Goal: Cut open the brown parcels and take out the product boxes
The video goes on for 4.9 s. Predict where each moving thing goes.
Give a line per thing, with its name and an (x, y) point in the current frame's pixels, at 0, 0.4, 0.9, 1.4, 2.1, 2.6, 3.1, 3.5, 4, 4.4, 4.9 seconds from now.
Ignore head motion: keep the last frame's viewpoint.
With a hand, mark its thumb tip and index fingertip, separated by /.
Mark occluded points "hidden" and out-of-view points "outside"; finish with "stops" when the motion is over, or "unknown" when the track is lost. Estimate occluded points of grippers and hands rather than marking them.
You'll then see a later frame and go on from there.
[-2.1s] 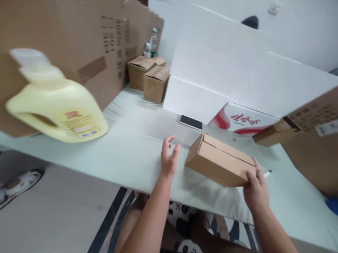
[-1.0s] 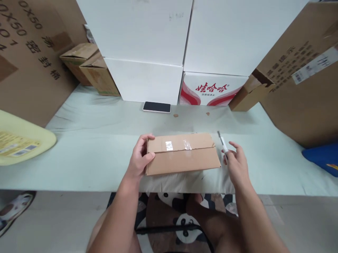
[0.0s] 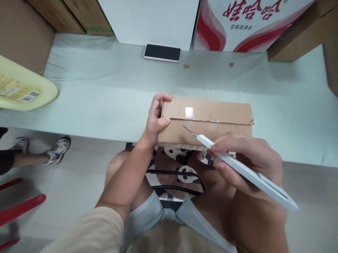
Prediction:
small plain brown parcel: (206, 122) (206, 123) (204, 123) (201, 124) (202, 126) (199, 124) (200, 127) (203, 124) (202, 126) (210, 131) (206, 135)
white utility knife: (246, 171) (230, 162) (234, 158) (236, 156) outside (240, 106) stops
left hand: (171, 120)/(168, 101) (171, 119)/(168, 101) (171, 120)/(168, 101) (171, 119)/(168, 100) (168, 102)/(165, 101) (170, 101)/(154, 108) (148, 112)/(169, 123) (142, 103)/(162, 124) (147, 118)/(148, 119) (151, 138)/(145, 131) (146, 163)/(142, 145)
right hand: (212, 161)/(208, 154) (207, 152)/(200, 149) (209, 148)/(199, 143) (213, 140)/(206, 135) outside/(331, 127) (241, 120)/(241, 110) (296, 155)/(219, 138) (302, 151)/(246, 145) (272, 143)/(266, 141) (249, 161)/(245, 144) (213, 152)/(204, 122)

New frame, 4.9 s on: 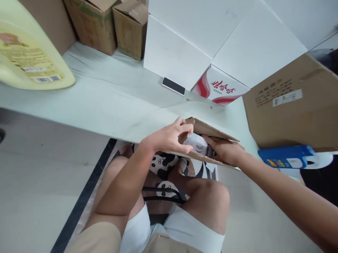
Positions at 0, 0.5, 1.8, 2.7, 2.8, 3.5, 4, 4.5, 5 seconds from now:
small plain brown parcel: (210, 142) (212, 143) (209, 139) (168, 97) (165, 95) (167, 92) stops
white and teal lint remover box: (199, 145) (201, 143) (204, 138) (232, 135) (206, 137) (194, 136) (190, 136) (200, 145) (210, 132)
left hand: (190, 150)/(186, 140) (190, 146)/(186, 137) (195, 142)/(188, 135) (146, 103)/(147, 108) (148, 101)/(147, 102) (180, 130)/(173, 137) (181, 140)/(167, 146) (187, 143)/(180, 134) (207, 145)/(200, 132)
right hand: (209, 156)/(203, 137) (211, 152)/(211, 141) (206, 135)/(214, 141) (247, 142)/(235, 130) (219, 141)/(214, 135) (206, 138)/(203, 137) (204, 143)/(203, 139) (218, 143)/(212, 137) (208, 146)/(202, 136)

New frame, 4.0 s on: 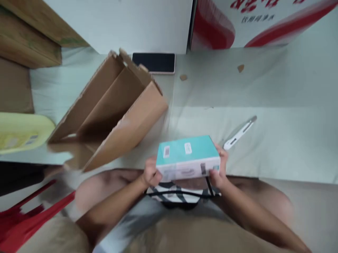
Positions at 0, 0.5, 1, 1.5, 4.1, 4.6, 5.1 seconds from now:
small plain brown parcel: (111, 112) (111, 112) (111, 112) (111, 112) (302, 103) outside outside
white and teal lint remover box: (188, 158) (197, 185) (215, 167) hidden hidden hidden hidden
left hand: (169, 176)/(156, 180) (171, 191)/(168, 165) (203, 198)/(200, 158) unknown
right hand: (209, 173)/(212, 156) (224, 202)/(223, 168) (209, 193)/(208, 156) unknown

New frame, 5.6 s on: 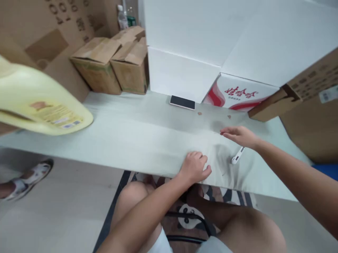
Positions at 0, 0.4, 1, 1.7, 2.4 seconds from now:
brown parcel with green print: (131, 67) (131, 67) (138, 67) (191, 133) (207, 142)
left hand: (209, 167)/(205, 164) (194, 151)/(192, 156) (182, 137)/(173, 141) (126, 115)/(131, 116) (194, 133)/(189, 120)
right hand: (222, 135)/(220, 135) (156, 101)/(150, 96) (131, 77)/(131, 69) (228, 148)/(213, 133) (239, 158)/(245, 140)

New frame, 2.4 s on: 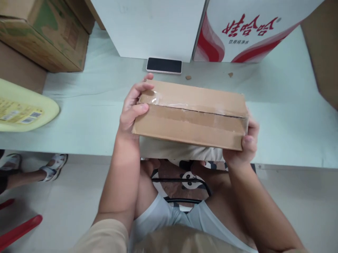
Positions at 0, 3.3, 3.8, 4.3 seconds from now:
brown parcel with green print: (191, 116) (216, 127) (218, 129) (207, 126)
left hand: (149, 109)/(151, 89) (174, 133)/(177, 114) (168, 132)/(176, 109) (164, 127)/(168, 107)
right hand: (227, 131)/(238, 105) (220, 143)/(212, 143) unknown

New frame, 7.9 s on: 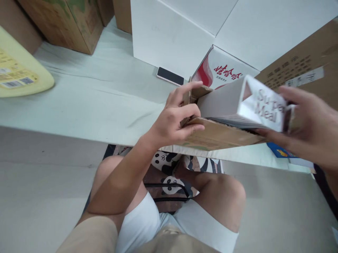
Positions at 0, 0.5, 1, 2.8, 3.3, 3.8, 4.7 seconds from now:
brown parcel with green print: (222, 126) (148, 86) (123, 78) stops
white Super Meal box: (246, 105) (256, 124) (232, 130) (255, 110) (256, 113) (254, 103) (250, 88)
left hand: (203, 126)/(195, 123) (143, 84)/(117, 71) (206, 116)/(193, 107) (197, 106)/(195, 107) (186, 127)/(187, 119) (184, 129)/(184, 120) (186, 130)/(185, 120)
right hand: (264, 133)/(275, 90) (238, 138)/(245, 129) (217, 139)/(232, 131) (254, 120)/(248, 119) (232, 125)/(246, 116) unknown

